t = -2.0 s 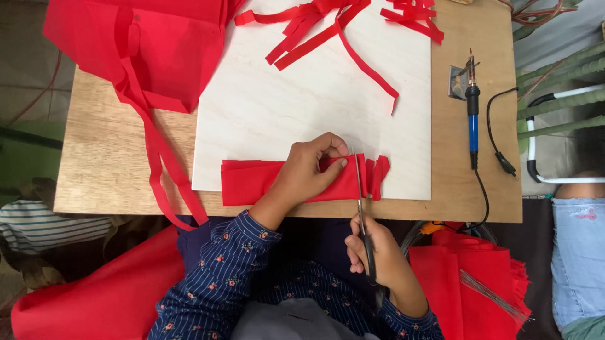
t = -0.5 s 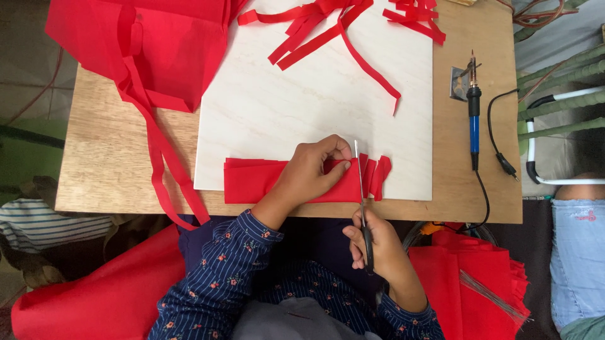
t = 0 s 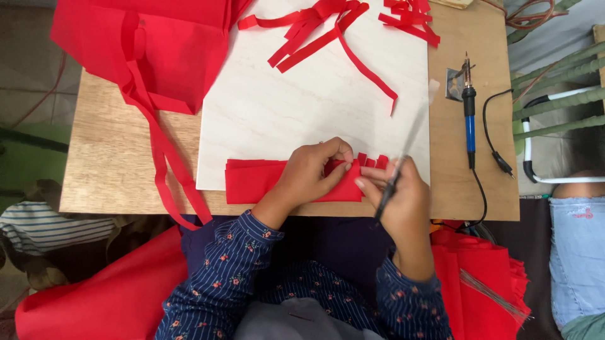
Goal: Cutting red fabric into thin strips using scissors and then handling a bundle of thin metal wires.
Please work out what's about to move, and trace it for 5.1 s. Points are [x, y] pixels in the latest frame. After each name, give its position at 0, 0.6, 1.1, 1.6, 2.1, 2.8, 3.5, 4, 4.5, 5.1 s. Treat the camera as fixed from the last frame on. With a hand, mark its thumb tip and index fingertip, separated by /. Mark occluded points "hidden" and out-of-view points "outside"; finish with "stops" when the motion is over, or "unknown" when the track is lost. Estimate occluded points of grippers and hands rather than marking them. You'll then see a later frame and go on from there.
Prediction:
black-handled scissors: [397, 168] [392, 159] [373, 248] [355, 235] [358, 231] [358, 228] [359, 227] [357, 217] [357, 217] [359, 230]
left hand: [346, 167]/[350, 159] [336, 159]/[333, 158] stops
right hand: [355, 181]/[386, 178] [358, 172]/[379, 174] [355, 279]/[359, 267] [336, 247]/[341, 240] [339, 243]/[347, 241] [341, 243]/[353, 245] [342, 243]/[355, 246] [340, 233]/[349, 237] [340, 233]/[351, 237] [343, 250]/[351, 248]

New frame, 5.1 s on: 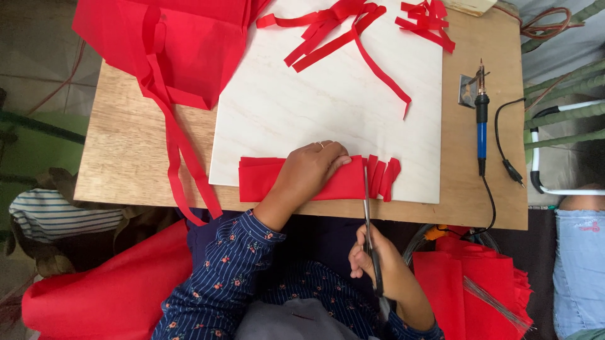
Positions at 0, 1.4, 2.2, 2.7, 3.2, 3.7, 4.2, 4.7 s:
black-handled scissors: [369, 231] [361, 229] [359, 220] [359, 220] [357, 214] [375, 213] [375, 146] [383, 141]
left hand: [348, 157]/[342, 157] [348, 158]/[341, 157] [348, 159]/[340, 158] [349, 158]/[342, 158] [350, 161]/[345, 160] [348, 158]/[344, 159] [349, 160]/[343, 156] [334, 160]/[326, 158]
right hand: [352, 251]/[360, 249] [343, 245]/[353, 247] [341, 235]/[351, 239] [341, 236]/[353, 241] [338, 230]/[350, 236] [359, 233]/[364, 231] [348, 172]/[368, 164] [352, 163]/[374, 161]

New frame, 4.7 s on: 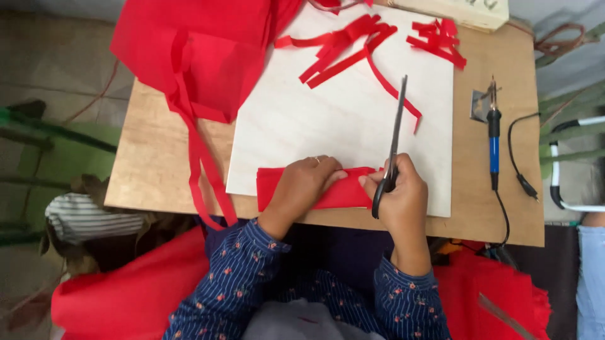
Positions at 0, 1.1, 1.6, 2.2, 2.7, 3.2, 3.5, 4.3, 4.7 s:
black-handled scissors: [392, 156] [366, 241] [364, 233] [363, 231] [363, 229] [364, 225] [363, 221] [363, 218] [363, 214]
right hand: [362, 177]/[384, 175] [348, 255]/[356, 255] [348, 247]/[355, 248] [346, 248]/[357, 251] [346, 247]/[360, 252] [347, 241]/[357, 247] [345, 237]/[356, 245] [345, 235]/[355, 242] [343, 230]/[355, 237]

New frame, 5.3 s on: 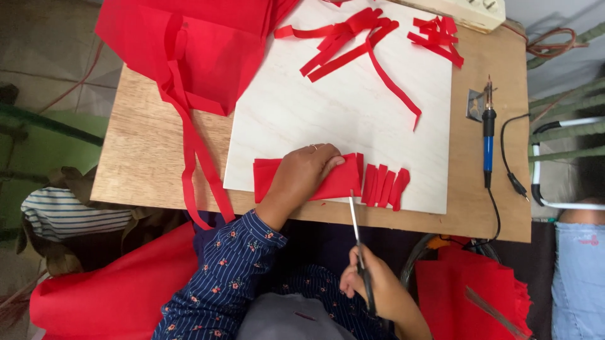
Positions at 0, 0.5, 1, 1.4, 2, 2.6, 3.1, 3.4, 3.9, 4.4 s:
black-handled scissors: [360, 253] [357, 233] [356, 232] [356, 229] [357, 228] [355, 222] [355, 218] [356, 215] [356, 215] [378, 155]
right hand: [343, 271]/[351, 270] [339, 246]/[348, 250] [338, 245]/[348, 248] [338, 245]/[349, 250] [339, 246]/[352, 250] [337, 237]/[349, 243] [337, 233]/[349, 239] [336, 231]/[348, 236] [336, 232]/[350, 238] [344, 177]/[369, 178]

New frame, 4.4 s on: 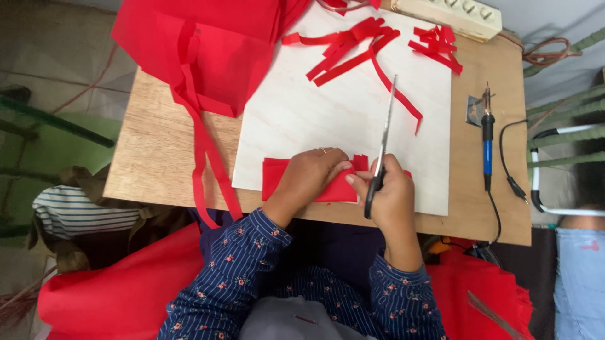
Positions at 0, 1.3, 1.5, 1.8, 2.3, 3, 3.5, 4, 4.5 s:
black-handled scissors: [382, 156] [386, 249] [362, 256] [355, 242] [353, 232] [353, 230] [353, 229] [354, 223] [352, 219]
left hand: [349, 164]/[345, 163] [333, 163]/[322, 163] stops
right hand: [349, 177]/[373, 178] [388, 240]/[373, 252] [346, 280]/[351, 270] [337, 254]/[343, 253] [336, 246]/[341, 246] [335, 247]/[347, 250] [336, 247]/[349, 251] [338, 240]/[348, 245] [335, 237]/[346, 243]

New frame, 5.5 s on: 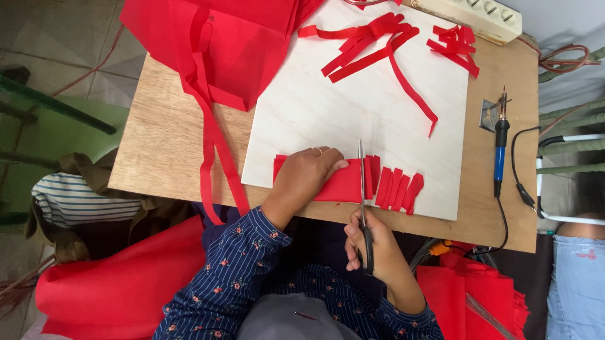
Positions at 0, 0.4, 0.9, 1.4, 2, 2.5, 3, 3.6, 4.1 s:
black-handled scissors: [363, 210] [363, 210] [363, 252] [354, 235] [355, 232] [355, 230] [356, 230] [356, 230] [356, 221]
right hand: [344, 224]/[354, 232] [342, 225]/[357, 234] [349, 267]/[355, 267] [338, 248]/[345, 250] [339, 247]/[346, 249] [337, 247]/[347, 251] [337, 248]/[348, 252] [339, 248]/[350, 252] [337, 236]/[348, 244]

